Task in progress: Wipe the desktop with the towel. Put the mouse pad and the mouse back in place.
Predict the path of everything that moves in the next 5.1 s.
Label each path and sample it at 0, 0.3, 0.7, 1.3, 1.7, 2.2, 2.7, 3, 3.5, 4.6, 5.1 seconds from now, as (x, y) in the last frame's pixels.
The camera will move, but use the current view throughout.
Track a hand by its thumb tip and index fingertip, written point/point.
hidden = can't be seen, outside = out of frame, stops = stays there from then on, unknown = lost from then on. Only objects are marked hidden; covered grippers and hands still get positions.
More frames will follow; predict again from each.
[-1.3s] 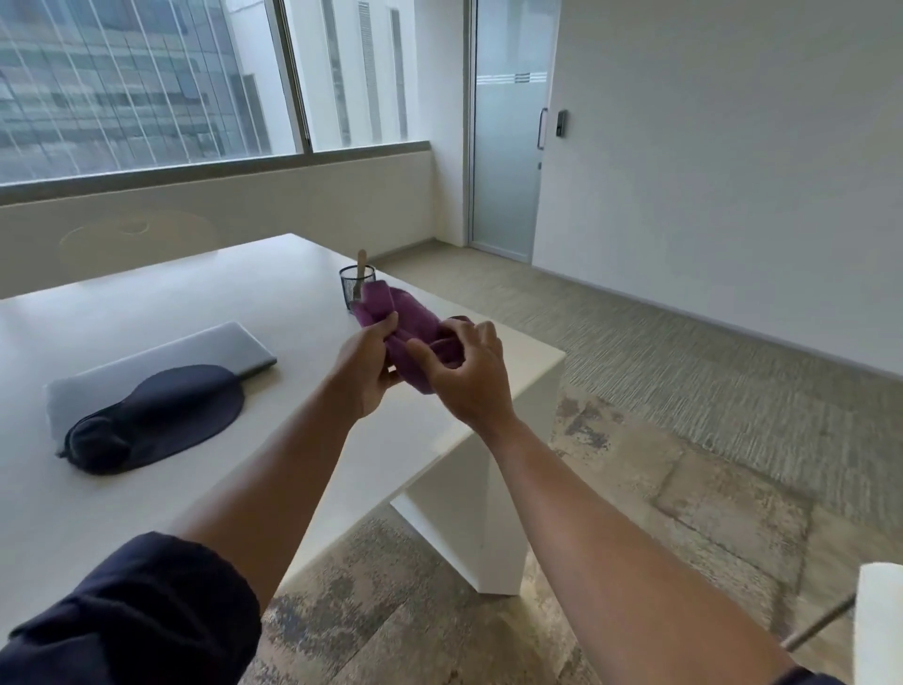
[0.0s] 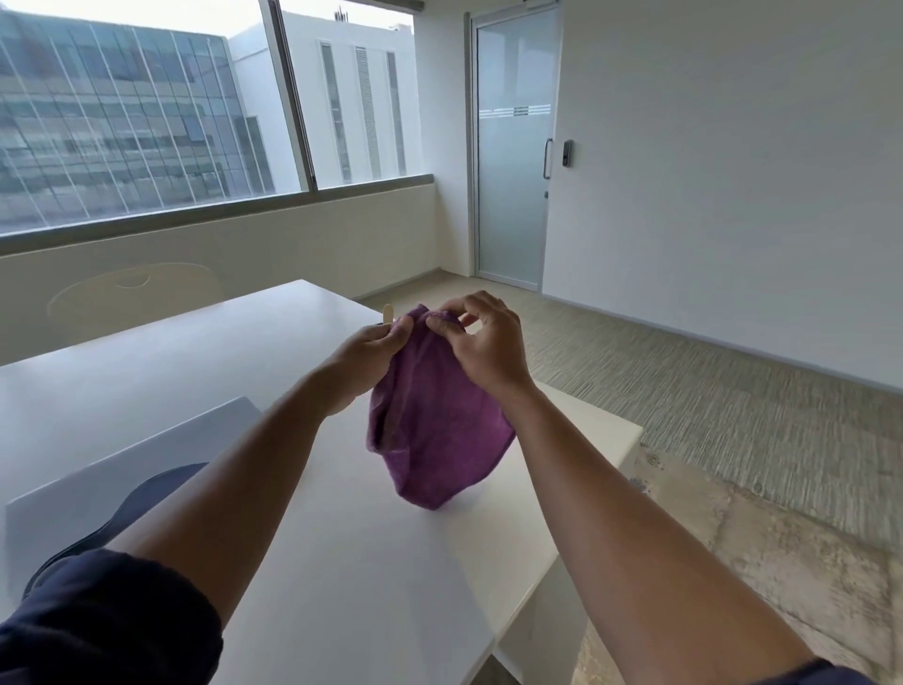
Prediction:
purple towel: (435, 412) (434, 380) (477, 353) (467, 332) (469, 356) (472, 423) (471, 439) (468, 442) (467, 443) (456, 438) (456, 438)
dark mouse pad with wrist rest: (130, 516) (130, 516) (130, 516) (130, 516) (130, 516) (130, 516) (130, 516) (130, 516) (130, 516) (130, 516) (153, 547)
left hand: (411, 318)/(427, 345) (407, 293)/(432, 311) (464, 326)/(451, 303) (401, 290)/(412, 300) (400, 315)/(417, 334) (405, 391)/(405, 407) (441, 411)/(414, 397) (445, 425)/(414, 410) (445, 426)/(414, 414) (30, 609)/(34, 593) (7, 629)/(23, 627)
right hand: (428, 317)/(435, 315) (414, 322)/(419, 312) (441, 270)/(446, 272) (467, 307)/(475, 263) (470, 299)/(475, 300) (470, 367)/(472, 361) (450, 403)/(443, 388) (451, 416)/(443, 400) (447, 415)/(442, 399) (250, 458)/(249, 468) (241, 477)/(246, 476)

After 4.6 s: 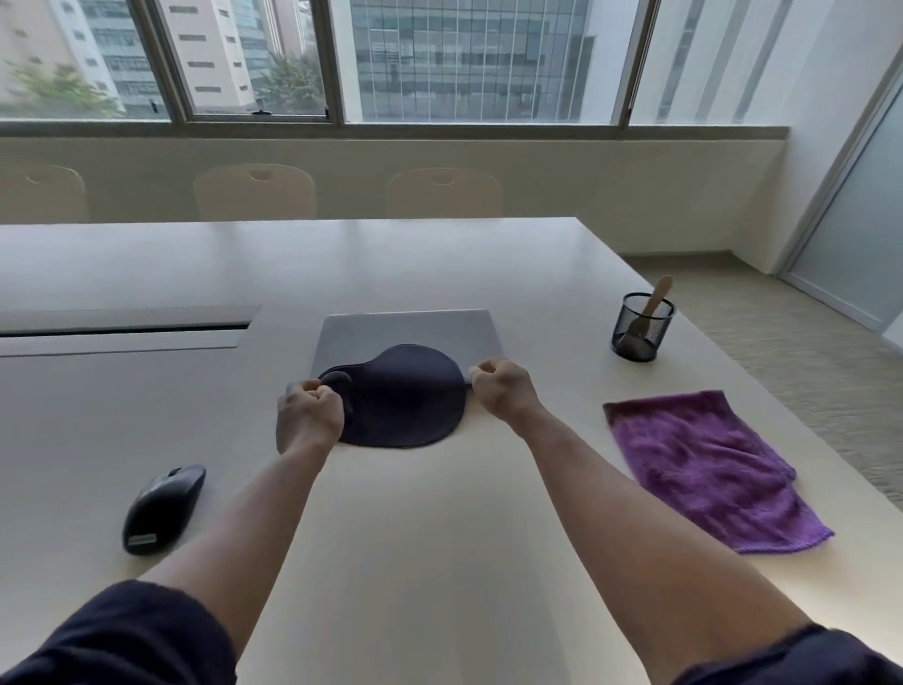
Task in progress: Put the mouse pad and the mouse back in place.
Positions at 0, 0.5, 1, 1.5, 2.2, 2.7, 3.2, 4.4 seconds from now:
dark mouse pad with wrist rest: (397, 397) (387, 398) (391, 414) (411, 489) (402, 545) stops
black computer mouse: (164, 508) (164, 508) (164, 508) (164, 508) (164, 508) (164, 508) (164, 503) (235, 444)
left hand: (316, 396)/(321, 386) (303, 399)/(310, 403) (308, 405)/(314, 403) (307, 469)/(319, 471) (280, 498)/(285, 494) (86, 539)/(92, 517) (81, 580)/(71, 541) (102, 563)/(93, 529)
right hand: (476, 370)/(472, 378) (463, 381)/(466, 382) (476, 397)/(465, 392) (512, 465)/(507, 460) (483, 491)/(485, 490) (265, 484)/(282, 474) (109, 514)/(196, 476) (183, 469)/(244, 437)

